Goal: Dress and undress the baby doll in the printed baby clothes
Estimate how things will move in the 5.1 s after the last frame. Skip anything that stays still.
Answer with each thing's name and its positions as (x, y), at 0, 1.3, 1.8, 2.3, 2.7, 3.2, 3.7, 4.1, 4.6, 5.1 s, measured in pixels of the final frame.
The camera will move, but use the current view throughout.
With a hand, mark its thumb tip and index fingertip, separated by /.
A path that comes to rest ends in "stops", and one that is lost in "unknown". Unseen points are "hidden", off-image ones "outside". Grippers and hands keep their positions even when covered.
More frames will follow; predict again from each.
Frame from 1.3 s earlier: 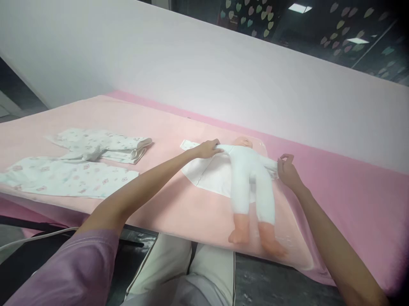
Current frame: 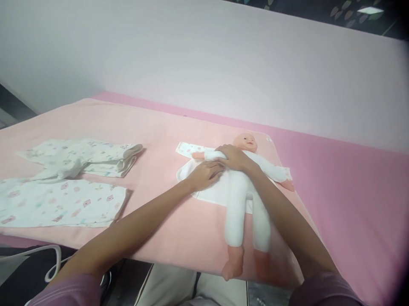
baby doll: (246, 180) (248, 184) (247, 181) (226, 168) (233, 170) (229, 174) (228, 173) (232, 175) (234, 168) (234, 168)
printed baby shirt: (219, 186) (220, 179) (219, 179) (249, 184) (242, 184) (213, 162) (239, 179) (244, 180) (226, 171) (229, 160)
left hand: (220, 173)/(225, 171) (212, 155)/(211, 146) (214, 149)/(218, 151) (217, 145)/(221, 149) (227, 150)/(225, 141) (266, 161)/(262, 156) (259, 166)/(253, 161) (249, 155)/(258, 156) (194, 159)/(200, 148) (194, 148)/(199, 141)
right hand: (216, 158)/(215, 154) (248, 158)/(243, 150) unknown

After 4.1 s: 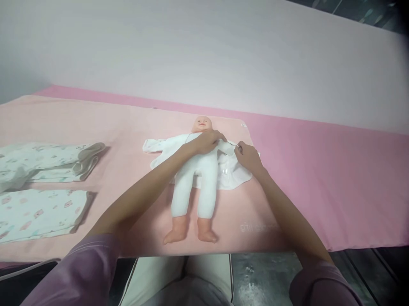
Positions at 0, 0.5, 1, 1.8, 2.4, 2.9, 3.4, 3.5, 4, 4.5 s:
printed baby shirt: (217, 167) (198, 160) (201, 149) (197, 155) (200, 153) (203, 151) (208, 151) (206, 150) (198, 149) (195, 152)
left hand: (219, 142)/(228, 142) (163, 152)/(169, 140) (164, 141)/(169, 133) (189, 150)/(191, 145) (185, 136)/(187, 133) (172, 133)/(173, 130) unknown
right hand: (234, 147)/(235, 151) (237, 163)/(236, 158) (234, 150)/(238, 141) (216, 150)/(219, 152) (213, 136)/(210, 132) (233, 143)/(234, 134) (250, 142)/(255, 143) (251, 144)/(256, 143) (219, 176)/(219, 170) (222, 179)/(224, 173)

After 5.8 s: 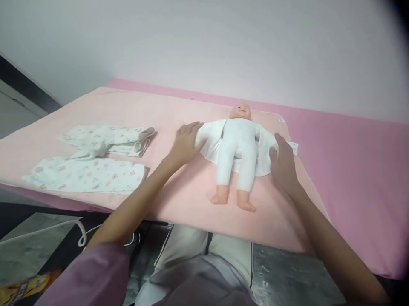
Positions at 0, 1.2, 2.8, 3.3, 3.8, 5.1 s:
printed baby pants: (88, 174) (223, 249) (267, 141) (255, 155) (247, 153) (254, 144)
left hand: (205, 139)/(202, 127) (184, 272)/(201, 260) (284, 67)/(246, 95) (304, 114)/(266, 107) (296, 74)/(273, 89) (280, 96)/(269, 102)
right hand: (271, 150)/(273, 136) outside/(188, 297) (371, 117)/(348, 122) (290, 170)/(289, 154) (262, 160)/(250, 137) (269, 153)/(257, 142)

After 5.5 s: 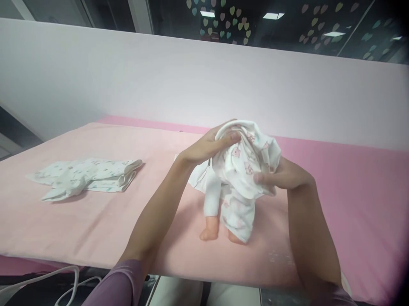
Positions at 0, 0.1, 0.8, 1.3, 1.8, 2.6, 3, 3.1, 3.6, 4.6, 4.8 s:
printed baby pants: (244, 173) (251, 171) (244, 212) (226, 246) (230, 232) (239, 222) (235, 221) (234, 220) (234, 222) (236, 217) (233, 219)
left hand: (245, 135)/(251, 139) (249, 139)/(252, 145) (240, 209)/(237, 193) (207, 239)/(202, 239) (207, 215)/(209, 211) (241, 202)/(237, 201) (234, 194)/(232, 193) (235, 195)/(233, 195) (234, 208)/(236, 199) (229, 217)/(231, 210) (230, 208)/(232, 200)
right hand: (254, 175)/(243, 167) (258, 185)/(249, 176) (245, 198)/(238, 189) (220, 235)/(222, 218) (237, 212)/(229, 212) (247, 196)/(242, 196) (244, 207)/(240, 206) (245, 207)/(240, 208) (240, 206)/(238, 205) (241, 194)/(232, 192) (239, 205)/(232, 206)

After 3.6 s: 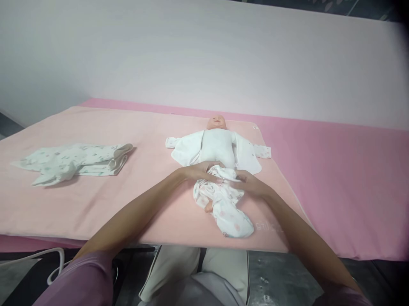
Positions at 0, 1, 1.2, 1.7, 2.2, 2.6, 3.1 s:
left hand: (222, 186)/(226, 178) (217, 194)/(221, 188) (218, 186)/(221, 179) (213, 193)/(220, 187) (216, 187)/(219, 188) (215, 195)/(217, 191) (215, 195)/(220, 191)
right hand: (229, 184)/(227, 183) (229, 172)/(222, 172) (227, 183)/(221, 184) (230, 178)/(222, 182) (229, 183)/(223, 184) (231, 191)/(221, 184) (231, 191)/(221, 185)

